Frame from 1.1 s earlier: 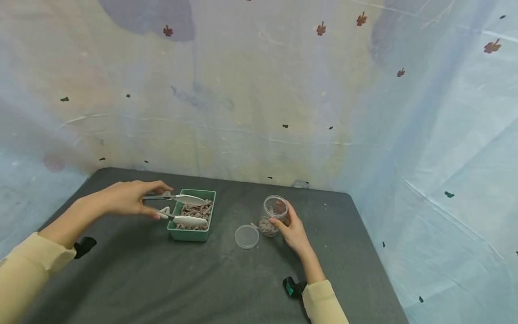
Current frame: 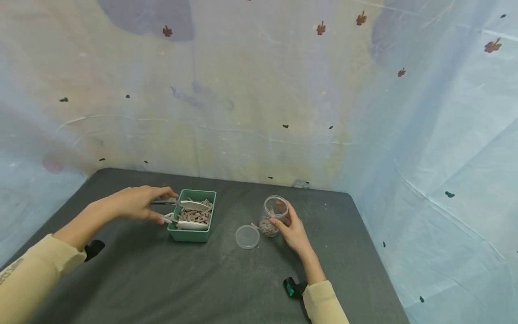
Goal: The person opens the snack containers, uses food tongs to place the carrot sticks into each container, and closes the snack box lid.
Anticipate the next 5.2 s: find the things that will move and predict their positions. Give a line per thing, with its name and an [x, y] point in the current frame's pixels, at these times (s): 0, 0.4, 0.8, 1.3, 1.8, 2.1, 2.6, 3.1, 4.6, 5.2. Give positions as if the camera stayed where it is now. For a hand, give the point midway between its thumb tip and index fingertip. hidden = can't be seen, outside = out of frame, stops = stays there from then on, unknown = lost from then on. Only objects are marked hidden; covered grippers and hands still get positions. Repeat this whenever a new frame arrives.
white-tipped food tongs: [177, 213] [176, 214] [176, 213] [174, 211] [171, 207] [172, 202] [186, 194] [207, 190] [249, 201] [244, 198]
bunch of brownish snack sticks: hidden hidden [196, 213] [197, 211] [200, 205] [206, 198] [223, 188] [243, 185] [282, 200] hidden
left hand: [168, 211] [166, 212] [166, 212] [163, 211] [159, 209] [157, 204] [170, 195] [192, 191] [237, 197] [231, 196]

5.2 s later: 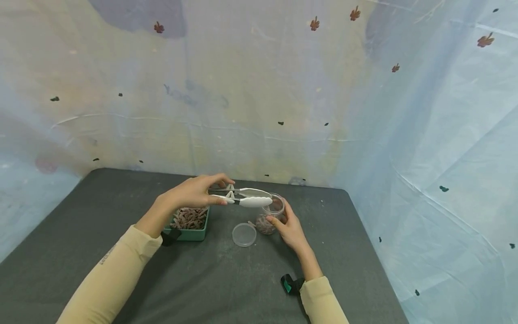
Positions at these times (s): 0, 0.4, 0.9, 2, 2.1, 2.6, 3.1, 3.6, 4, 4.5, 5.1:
white-tipped food tongs: [240, 196] [222, 193] [193, 196] [171, 210] [171, 209] [176, 210] [176, 213] [173, 213] [171, 211] [169, 205] [170, 200]
bunch of brownish snack sticks: hidden hidden hidden hidden hidden hidden hidden [195, 212] [195, 208] [196, 199] [197, 193]
left hand: [228, 194] [209, 193] [181, 196] [163, 207] [164, 207] [168, 210] [166, 213] [163, 211] [160, 210] [156, 204] [154, 200]

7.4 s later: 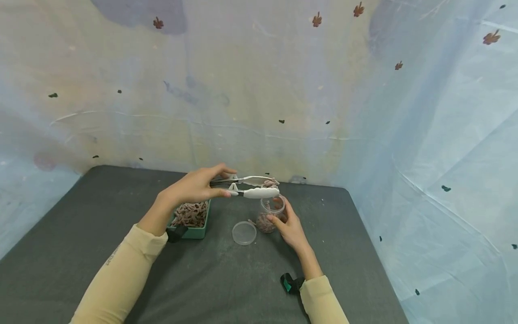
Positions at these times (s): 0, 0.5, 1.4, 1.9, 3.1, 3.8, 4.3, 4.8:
white-tipped food tongs: [244, 187] [251, 191] [251, 195] [248, 193] [187, 195] [167, 205] [165, 207] [168, 210]
bunch of brownish snack sticks: [270, 184] [275, 191] [273, 199] hidden hidden hidden hidden hidden
left hand: [230, 184] [239, 188] [240, 192] [237, 191] [176, 194] [157, 203] [157, 204] [158, 208]

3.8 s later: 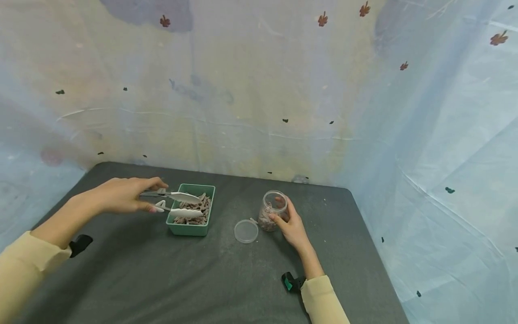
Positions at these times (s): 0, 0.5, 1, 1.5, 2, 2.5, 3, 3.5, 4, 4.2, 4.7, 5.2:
white-tipped food tongs: [171, 202] [169, 204] [172, 207] [172, 207] [171, 207] [170, 207] [171, 205] [171, 200] [178, 192] [184, 190] [201, 186] [218, 185]
bunch of brownish snack sticks: hidden hidden hidden [191, 209] [192, 209] [192, 207] [196, 204] [199, 198] [207, 191] [213, 188] [229, 185] [245, 185]
left hand: [161, 200] [161, 201] [162, 205] [161, 207] [160, 207] [159, 208] [159, 205] [160, 199] [164, 193] [170, 191] [187, 185] [204, 184]

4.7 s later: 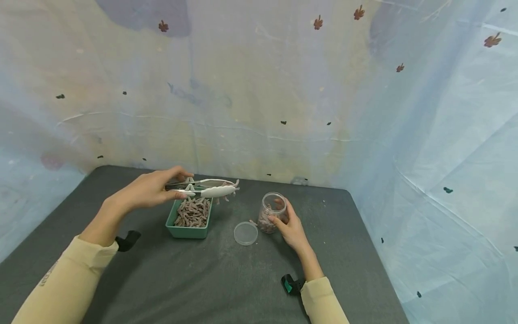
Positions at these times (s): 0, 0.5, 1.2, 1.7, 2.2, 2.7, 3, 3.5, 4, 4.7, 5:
white-tipped food tongs: [200, 188] [217, 187] [242, 187] [252, 188] [253, 190] [253, 192] [252, 194] [252, 194] [253, 193] [251, 188] [238, 188]
bunch of brownish snack sticks: [228, 187] [244, 186] [268, 186] [278, 189] [277, 190] [276, 194] [276, 195] [276, 196] hidden hidden hidden
left hand: [186, 188] [203, 186] [228, 184] [239, 187] [241, 188] [241, 191] [241, 192] [242, 192] [242, 192] [239, 187] [226, 187]

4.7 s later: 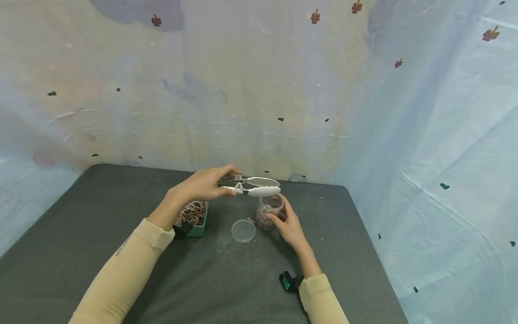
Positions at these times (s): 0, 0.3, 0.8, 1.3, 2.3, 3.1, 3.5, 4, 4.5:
white-tipped food tongs: [248, 185] [234, 186] [206, 192] [180, 197] [171, 201] [175, 202] [176, 200] [175, 204] [173, 203]
left hand: [236, 185] [223, 185] [195, 191] [167, 195] [160, 196] [163, 201] [163, 203] [162, 206] [159, 207]

